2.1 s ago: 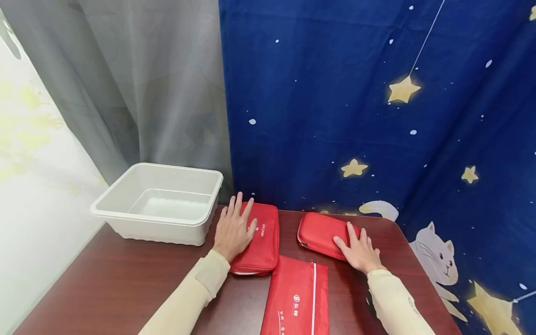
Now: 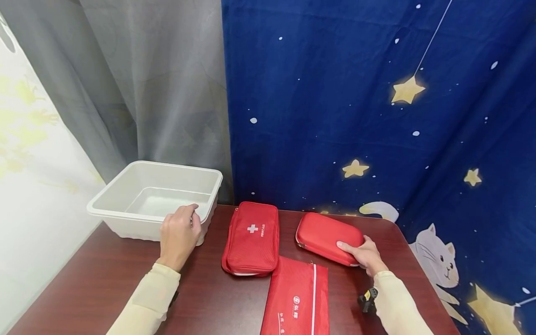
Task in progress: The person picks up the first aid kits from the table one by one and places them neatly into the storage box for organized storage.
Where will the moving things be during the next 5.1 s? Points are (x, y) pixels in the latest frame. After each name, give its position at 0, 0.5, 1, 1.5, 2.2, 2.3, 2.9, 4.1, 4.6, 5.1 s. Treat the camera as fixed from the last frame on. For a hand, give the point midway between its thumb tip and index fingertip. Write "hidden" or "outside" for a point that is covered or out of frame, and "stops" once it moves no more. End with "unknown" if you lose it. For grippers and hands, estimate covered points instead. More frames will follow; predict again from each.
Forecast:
plain red hard-shell case: (330, 238) (330, 239) (329, 239) (330, 239) (328, 235) (327, 235) (316, 222) (241, 191) (227, 189) (214, 190)
left hand: (189, 210) (158, 201) (120, 206) (118, 210) (111, 212) stops
right hand: (346, 241) (347, 242) (347, 242) (346, 241) (347, 236) (347, 235) (338, 221) (267, 188) (252, 184) (239, 184)

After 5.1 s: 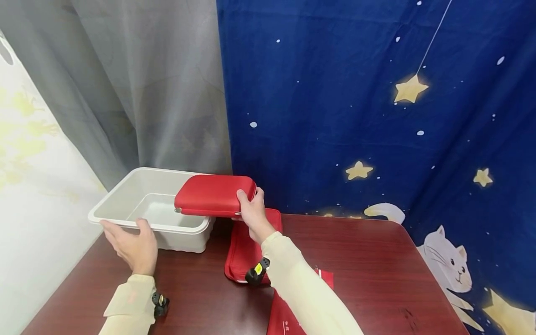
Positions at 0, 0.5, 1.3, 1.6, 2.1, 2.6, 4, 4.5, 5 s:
plain red hard-shell case: (215, 195) (205, 196) (196, 202) (194, 203) (189, 210) (173, 217) stops
right hand: (240, 188) (229, 188) (214, 189) (212, 191) (212, 195) (239, 198) (276, 209) (275, 211) (270, 214)

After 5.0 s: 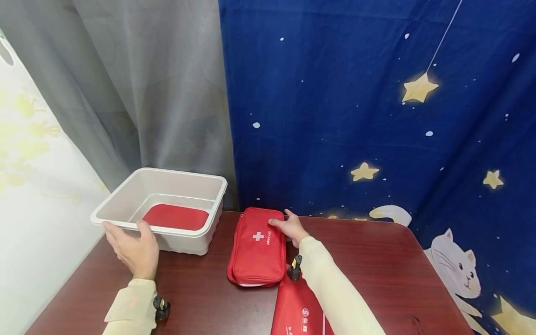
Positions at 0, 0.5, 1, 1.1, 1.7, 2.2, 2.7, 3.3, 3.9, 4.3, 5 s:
red first aid bag with white cross: (257, 246) (257, 247) (257, 250) (257, 252) (257, 255) (255, 257) (253, 260) (250, 260) (256, 247) (256, 237) (236, 219)
right hand: (273, 215) (271, 219) (269, 221) (268, 222) (269, 225) (271, 225) (274, 225) (271, 223) (281, 215) (284, 208) (274, 196)

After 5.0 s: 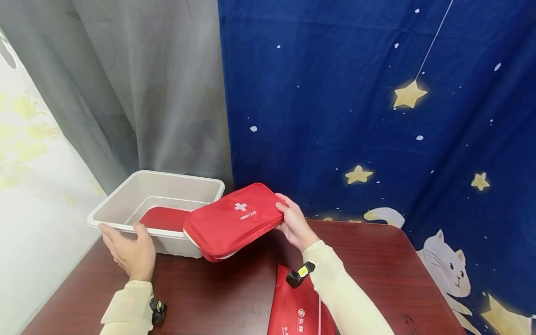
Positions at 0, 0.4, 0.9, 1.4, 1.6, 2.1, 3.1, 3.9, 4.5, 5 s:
red first aid bag with white cross: (234, 220) (220, 215) (209, 206) (202, 200) (198, 200) (190, 202) (174, 207) (167, 214) stops
right hand: (271, 198) (261, 194) (249, 194) (241, 194) (236, 195) (227, 199) (201, 205) (212, 208) (240, 213) (266, 228)

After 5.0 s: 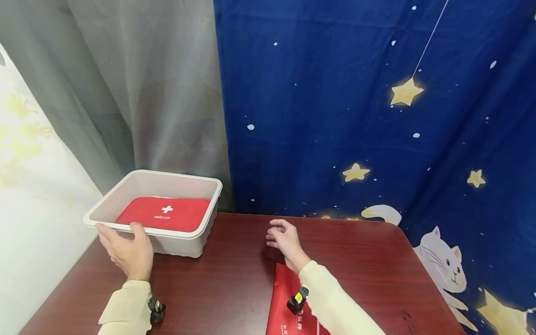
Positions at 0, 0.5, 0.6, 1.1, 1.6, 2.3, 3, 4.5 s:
right hand: (264, 227) (275, 234) (278, 236) (284, 244) (281, 252) (280, 268) (283, 278) (284, 282)

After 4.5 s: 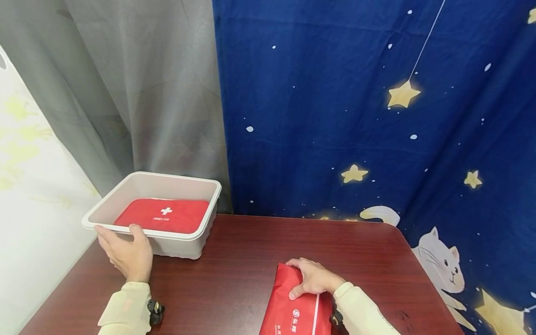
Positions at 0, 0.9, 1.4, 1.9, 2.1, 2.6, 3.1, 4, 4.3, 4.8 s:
flat red pouch with white zipper: (296, 312) (288, 312) (275, 304) (263, 290) (257, 283) (244, 258) (228, 231) (205, 214) (199, 211) (192, 211)
right hand: (283, 282) (280, 276) (281, 264) (283, 248) (281, 242) (274, 226) (267, 217) (250, 207) (244, 205) (234, 202)

